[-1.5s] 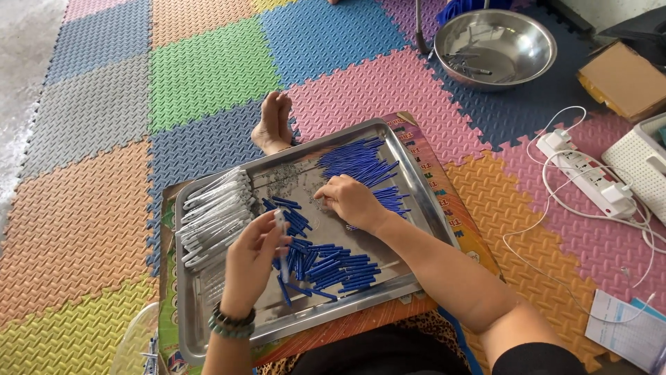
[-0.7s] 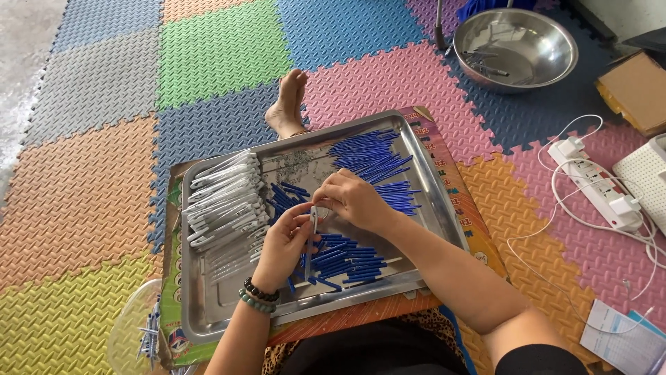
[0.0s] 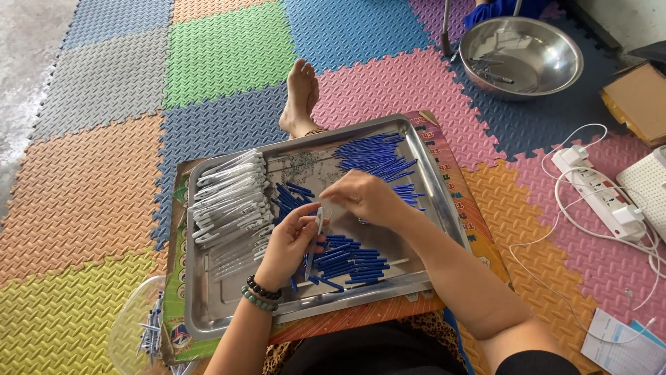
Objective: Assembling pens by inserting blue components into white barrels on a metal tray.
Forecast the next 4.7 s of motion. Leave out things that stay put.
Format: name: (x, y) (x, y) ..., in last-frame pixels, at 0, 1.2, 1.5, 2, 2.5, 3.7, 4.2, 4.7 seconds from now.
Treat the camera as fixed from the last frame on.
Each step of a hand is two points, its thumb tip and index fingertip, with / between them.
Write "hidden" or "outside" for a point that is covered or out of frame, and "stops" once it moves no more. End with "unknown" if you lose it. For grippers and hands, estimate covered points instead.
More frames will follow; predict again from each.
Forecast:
white and clear pen barrel: (314, 237) (314, 240) (317, 243) (318, 243) (285, 225) (307, 230) (317, 237) (316, 234)
bunch of short blue pen plungers: (354, 262) (354, 262) (354, 262) (354, 262) (355, 273) (359, 223) stops
left hand: (313, 224)/(317, 204) (313, 222)/(319, 200) (318, 227)/(324, 207) (317, 227)/(323, 203) (264, 208)/(260, 181) (299, 215)/(296, 188) (310, 219)/(314, 195) (307, 217)/(309, 195)
right hand: (332, 201)/(326, 199) (333, 196)/(331, 194) (328, 204)/(324, 202) (324, 208)/(310, 200) (331, 291)/(311, 277) (336, 207)/(332, 199) (335, 193)/(328, 179) (333, 196)/(325, 184)

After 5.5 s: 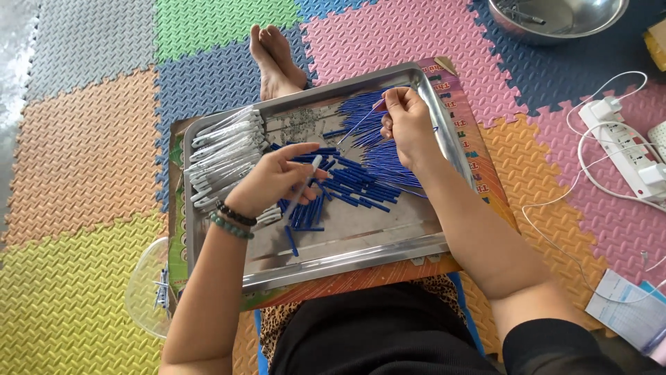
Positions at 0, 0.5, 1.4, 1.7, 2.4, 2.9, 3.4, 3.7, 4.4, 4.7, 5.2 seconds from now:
white and clear pen barrel: (303, 187) (293, 171) (322, 188) (322, 190) (326, 190) (317, 188) (325, 194) (329, 196) stops
short blue pen plunger: hidden hidden hidden hidden hidden (332, 152) (347, 143) (339, 148) (340, 158) (337, 157) (334, 162)
left hand: (307, 168)/(315, 145) (300, 149)/(306, 137) (325, 170)/(332, 151) (326, 171)/(334, 153) (323, 175)/(329, 156) (318, 171)/(322, 156) (326, 181)/(331, 163) stops
right hand: (393, 89)/(387, 97) (395, 90)/(386, 94) (387, 91)/(381, 97) (384, 92)/(378, 98) (350, 133)/(346, 133) (339, 149)/(332, 149) (339, 151)/(343, 134) (343, 141)/(343, 125) (342, 143)/(344, 139) (340, 147)/(337, 149) (335, 156)/(335, 159)

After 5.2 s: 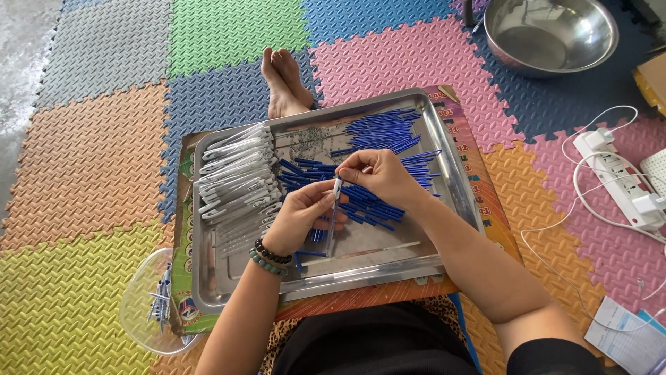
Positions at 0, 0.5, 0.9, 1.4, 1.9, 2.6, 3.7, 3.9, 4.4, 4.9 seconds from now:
white and clear pen barrel: (333, 215) (333, 215) (333, 214) (334, 215) (333, 214) (315, 202) (128, 263) hidden hidden hidden
white and clear pen barrel: hidden hidden hidden hidden hidden hidden hidden hidden (263, 242) (317, 196)
left hand: (331, 195)/(338, 181) (330, 196)/(338, 183) (329, 195)/(338, 182) (330, 196)/(339, 183) (329, 193)/(337, 181) (307, 182)/(313, 163) (134, 265)/(119, 253) (138, 267)/(111, 252) (265, 250)/(264, 237) (318, 203)/(313, 179)
right hand: (339, 172)/(340, 175) (340, 175)/(341, 178) (339, 176)/(342, 177) (339, 173)/(343, 178) (338, 170)/(342, 175) (356, 161)/(358, 161) (357, 166)/(347, 155) (358, 167)/(349, 156) (357, 166)/(348, 156) (352, 162)/(348, 154)

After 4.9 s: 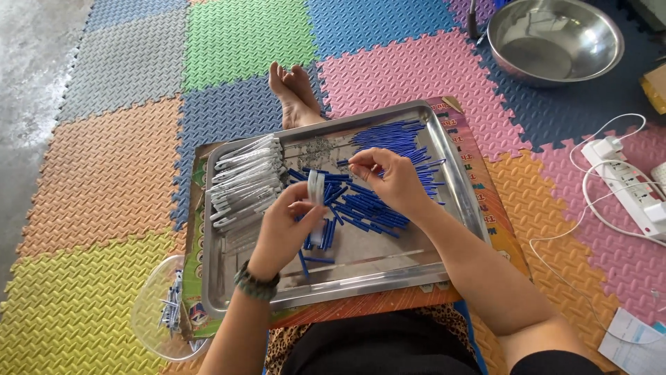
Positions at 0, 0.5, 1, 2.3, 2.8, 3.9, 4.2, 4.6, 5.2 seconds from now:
white and clear pen barrel: (319, 204) (309, 199) (336, 210) (324, 214) (331, 219) (336, 221) (325, 212) (325, 213) (336, 221)
white and clear pen barrel: (312, 202) (304, 194) (297, 177) stops
left hand: (321, 211)/(316, 187) (309, 197)/(301, 179) (341, 218)/(338, 195) (328, 205)/(327, 187) (338, 215)/(333, 192) (344, 218)/(343, 194) (325, 203)/(326, 184) (318, 201)/(321, 183) (332, 208)/(338, 190)
right hand: (354, 171)/(350, 163) (353, 173)/(350, 164) (348, 176)/(348, 168) (396, 167)/(399, 168) (345, 200)/(344, 198) (359, 156)/(365, 141) (356, 158)/(350, 154) (349, 168)/(352, 169) (354, 165)/(350, 148)

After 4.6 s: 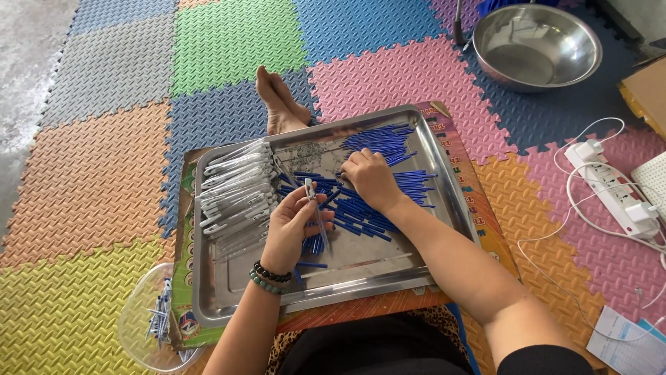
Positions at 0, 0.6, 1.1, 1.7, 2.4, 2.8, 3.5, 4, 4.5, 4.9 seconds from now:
white and clear pen barrel: (317, 215) (328, 222) (331, 223) (329, 225) (328, 225) (319, 223) (155, 284) hidden hidden hidden
white and clear pen barrel: (289, 177) (289, 177) (289, 177) (289, 177) (289, 177) (289, 177) (289, 177) (289, 177) (297, 174) (324, 189)
short blue pen plunger: (342, 172) (342, 171) (338, 176) (336, 187) (332, 189) hidden hidden hidden hidden hidden
left hand: (311, 202)/(313, 185) (324, 210)/(330, 192) (331, 214)/(333, 194) (329, 215)/(333, 196) (326, 211)/(331, 198) (318, 208)/(323, 196) (154, 275)/(131, 274) (276, 191)/(267, 176) (299, 188)/(287, 170) (328, 208)/(325, 198)
right hand: (342, 170)/(344, 171) (346, 166)/(343, 149) (342, 175)/(335, 158) (338, 177)/(333, 169) (333, 183)/(329, 185) (340, 175)/(335, 173) (352, 176)/(346, 168) (357, 171)/(354, 170) (343, 183)/(346, 179) (353, 152)/(352, 156)

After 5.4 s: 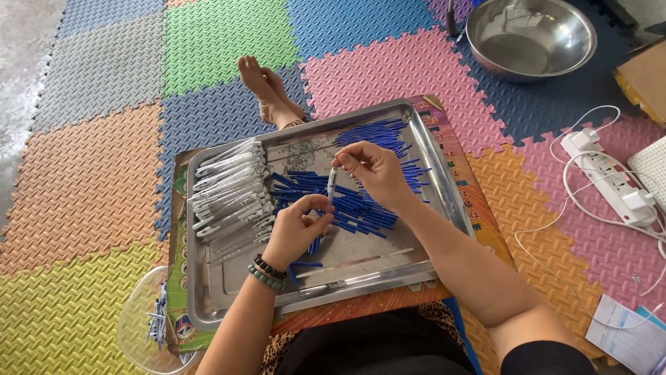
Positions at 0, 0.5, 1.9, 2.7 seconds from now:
white and clear pen barrel: (329, 196) (330, 202) (323, 206) (311, 195)
left hand: (330, 220)/(329, 201) (330, 223)/(330, 201) (326, 211)/(325, 195) (312, 198)/(314, 183)
right hand: (340, 159)/(338, 158) (342, 169)/(339, 169) (352, 160)/(349, 159) (342, 176)/(343, 175)

